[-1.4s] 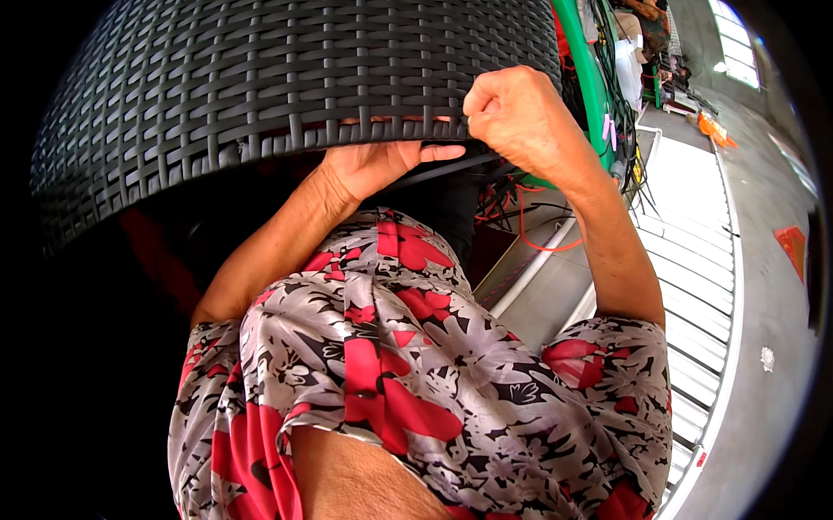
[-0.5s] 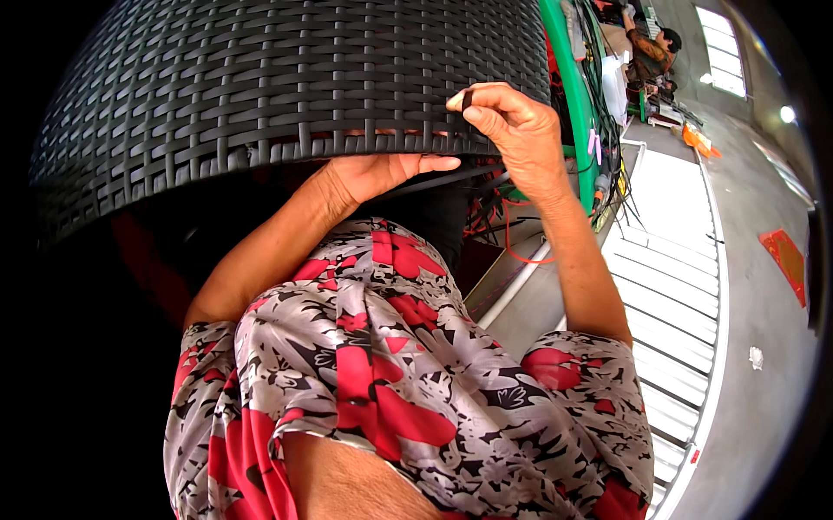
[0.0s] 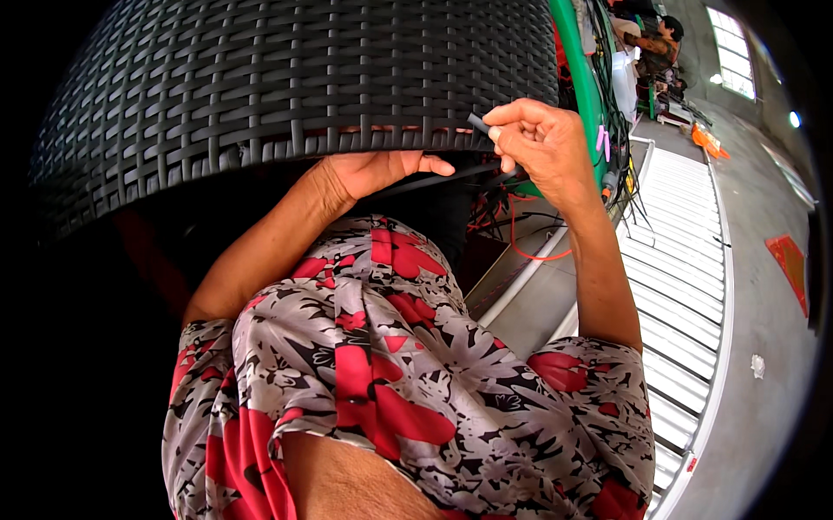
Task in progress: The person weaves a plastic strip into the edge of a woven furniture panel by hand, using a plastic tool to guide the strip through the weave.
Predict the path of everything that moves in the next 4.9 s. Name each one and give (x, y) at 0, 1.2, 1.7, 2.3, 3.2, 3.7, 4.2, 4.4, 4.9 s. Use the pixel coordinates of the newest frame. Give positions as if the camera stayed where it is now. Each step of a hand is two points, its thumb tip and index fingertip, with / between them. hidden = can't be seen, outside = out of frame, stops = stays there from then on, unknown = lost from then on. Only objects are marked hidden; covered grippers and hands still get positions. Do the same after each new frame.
dark gray plastic weaving strip: (479, 123) (464, 139) (452, 139) (437, 141) (411, 126) (413, 121) (405, 118) (376, 80) (439, 119)
left hand: (391, 90)/(444, 97) (382, 87)/(432, 92) (381, 88)/(433, 94) (380, 83)/(436, 90) (332, 89)/(387, 83) (328, 91)/(376, 87) (325, 87)/(388, 78) (312, 90)/(385, 78) (330, 91)/(385, 88)
right hand: (492, 133)/(485, 127) (473, 130)/(475, 127) (470, 137)/(447, 124) (450, 143)/(444, 129) (428, 115)/(413, 98) (429, 122)/(432, 120) (409, 80)/(412, 83) (385, 75)/(378, 83) (453, 123)/(445, 131)

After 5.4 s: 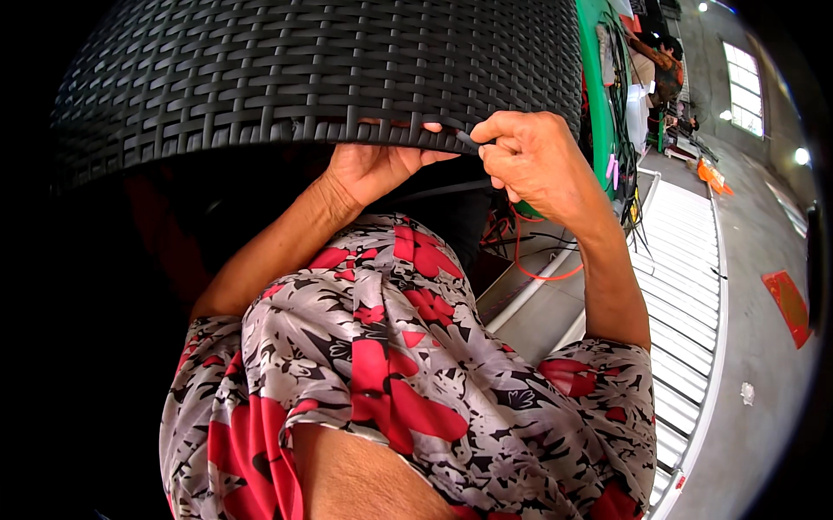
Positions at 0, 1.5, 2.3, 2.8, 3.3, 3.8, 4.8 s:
dark gray plastic weaving strip: (469, 140) (470, 129) hidden hidden (427, 77) (405, 122) (405, 125)
left hand: (380, 90)/(422, 97) (379, 92)/(420, 86) (367, 102)/(409, 100) (373, 115)/(410, 110) (345, 80)/(402, 79) (324, 83)/(370, 81) (328, 92)/(372, 79)
right hand: (491, 150)/(478, 147) (468, 134)/(472, 122) (420, 146)/(427, 142) (396, 119)/(393, 117) (424, 80)/(421, 90) (424, 123)/(425, 130) (416, 126)/(430, 121)

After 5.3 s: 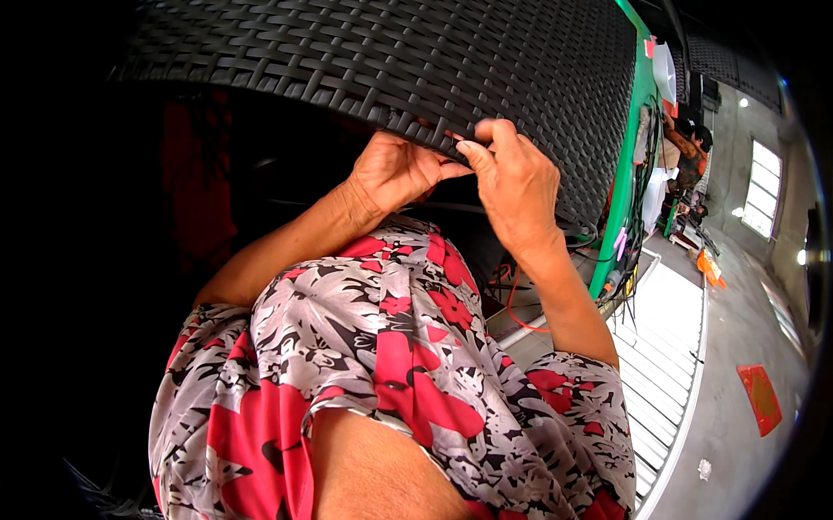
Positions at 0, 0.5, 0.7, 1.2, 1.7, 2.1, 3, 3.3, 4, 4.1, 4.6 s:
dark gray plastic weaving strip: (470, 140) (459, 136) (450, 134) (435, 113) (440, 126) (441, 132) (436, 121) (439, 120) (439, 115) (436, 113) (422, 110)
left hand: (413, 102)/(449, 102) (403, 92)/(440, 92) (404, 94)/(443, 96) (355, 86)/(406, 74) (357, 91)/(414, 79) (360, 92)/(415, 79) (366, 93)/(414, 81) (374, 92)/(416, 79) (370, 98)/(413, 77) (374, 102)/(412, 79) (368, 89)/(406, 70)
right hand: (465, 152)/(484, 135) (455, 148)/(458, 120) (456, 142)/(451, 125) (439, 119)/(446, 114) (451, 135)/(454, 120) (450, 137)/(447, 121) (440, 125)/(449, 116) (442, 127)/(447, 117) (440, 121)/(446, 109) (436, 118)/(442, 101) (442, 127)/(406, 98)

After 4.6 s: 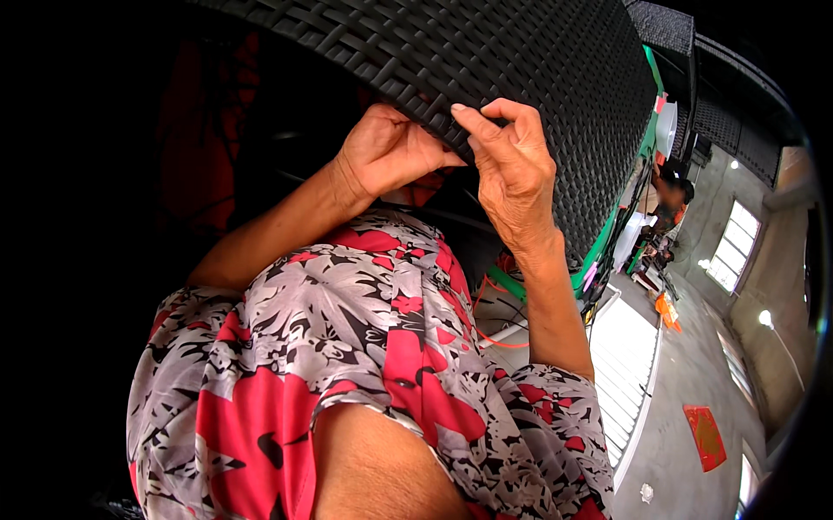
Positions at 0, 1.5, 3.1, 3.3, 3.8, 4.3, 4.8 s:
dark gray plastic weaving strip: (469, 127) (486, 61) (477, 158) (481, 158) (467, 161) (468, 162) (478, 158)
left hand: (420, 91)/(462, 84) (432, 95)/(465, 118) (409, 88)/(404, 82) (413, 87)/(413, 83) (399, 93)/(400, 90) (392, 95)/(396, 86) (399, 95)/(407, 80)
right hand: (480, 147)/(461, 113) (499, 34)/(477, 48) (450, 111)/(478, 134) (450, 113)/(473, 132) (443, 105)/(465, 119) stops

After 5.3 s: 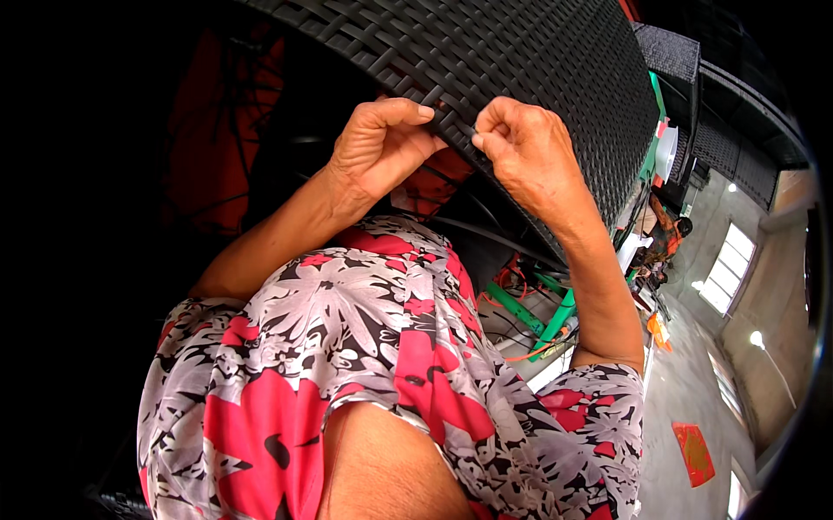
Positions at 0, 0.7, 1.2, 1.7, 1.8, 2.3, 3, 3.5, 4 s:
dark gray plastic weaving strip: (470, 133) (431, 84) (421, 97) (411, 85) (410, 86) (411, 90) (425, 97) (425, 88) (412, 82)
left hand: (425, 108)/(426, 98) (390, 89)/(410, 60) (388, 84)/(404, 68) (390, 88)/(384, 85) (391, 86)/(386, 83) (393, 85)/(370, 86) (393, 86)/(377, 83) (395, 85)/(386, 79) (392, 89)/(399, 73)
right hand: (481, 131)/(489, 136) (447, 77)/(449, 77) (436, 95)/(445, 89) (420, 82)/(430, 78) (423, 82)/(434, 80) (430, 86)/(436, 85) (439, 95)/(448, 94) (442, 84)/(455, 93) (432, 84)/(433, 77)

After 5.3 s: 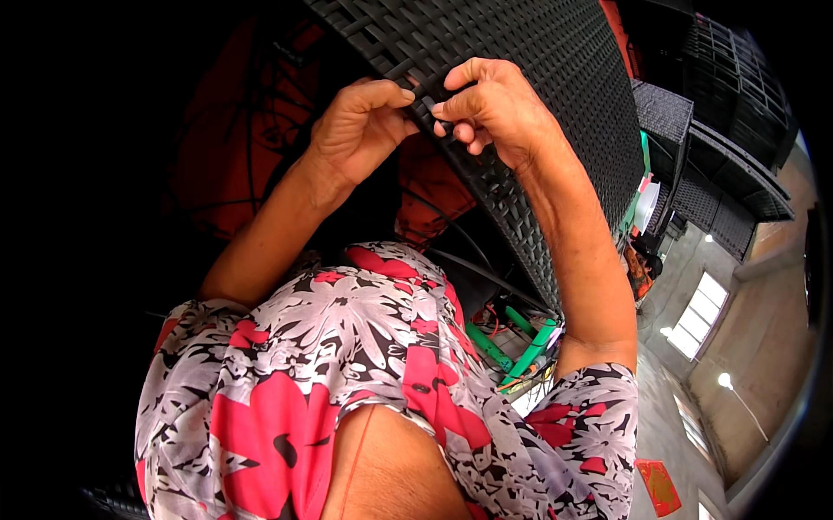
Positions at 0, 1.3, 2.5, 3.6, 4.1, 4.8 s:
dark gray plastic weaving strip: (428, 105) (431, 94) (378, 91) (373, 57) (406, 64) outside
left hand: (404, 91)/(417, 89) (405, 93)/(406, 84) (392, 129)/(392, 100) (375, 47)/(377, 45) (405, 49)/(395, 49) unknown
right hand: (441, 105)/(443, 89) (442, 98)/(452, 97) (412, 98)/(402, 87) (423, 140)/(448, 124) (532, 260)/(572, 245) (537, 258)/(572, 257)

